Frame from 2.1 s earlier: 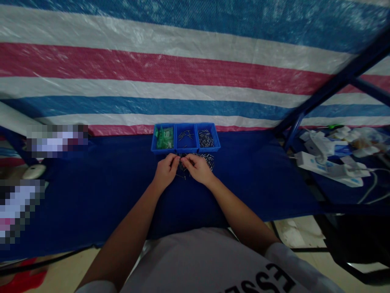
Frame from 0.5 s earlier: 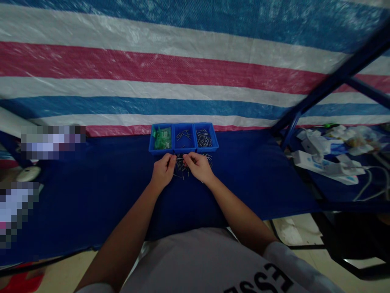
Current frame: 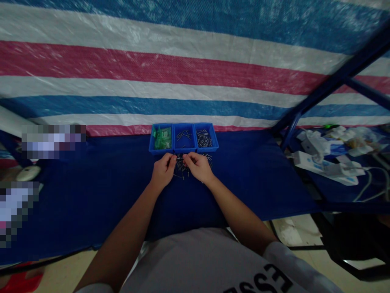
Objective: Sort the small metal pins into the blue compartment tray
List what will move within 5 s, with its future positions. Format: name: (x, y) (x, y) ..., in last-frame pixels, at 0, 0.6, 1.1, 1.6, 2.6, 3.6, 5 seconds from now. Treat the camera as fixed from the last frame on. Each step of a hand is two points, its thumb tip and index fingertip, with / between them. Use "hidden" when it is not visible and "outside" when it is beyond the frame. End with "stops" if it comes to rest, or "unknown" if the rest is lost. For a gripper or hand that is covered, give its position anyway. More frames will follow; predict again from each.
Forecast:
right hand: (184, 155)/(185, 164) (183, 156)/(185, 164) (183, 157)/(181, 159) (183, 158)/(180, 157) stops

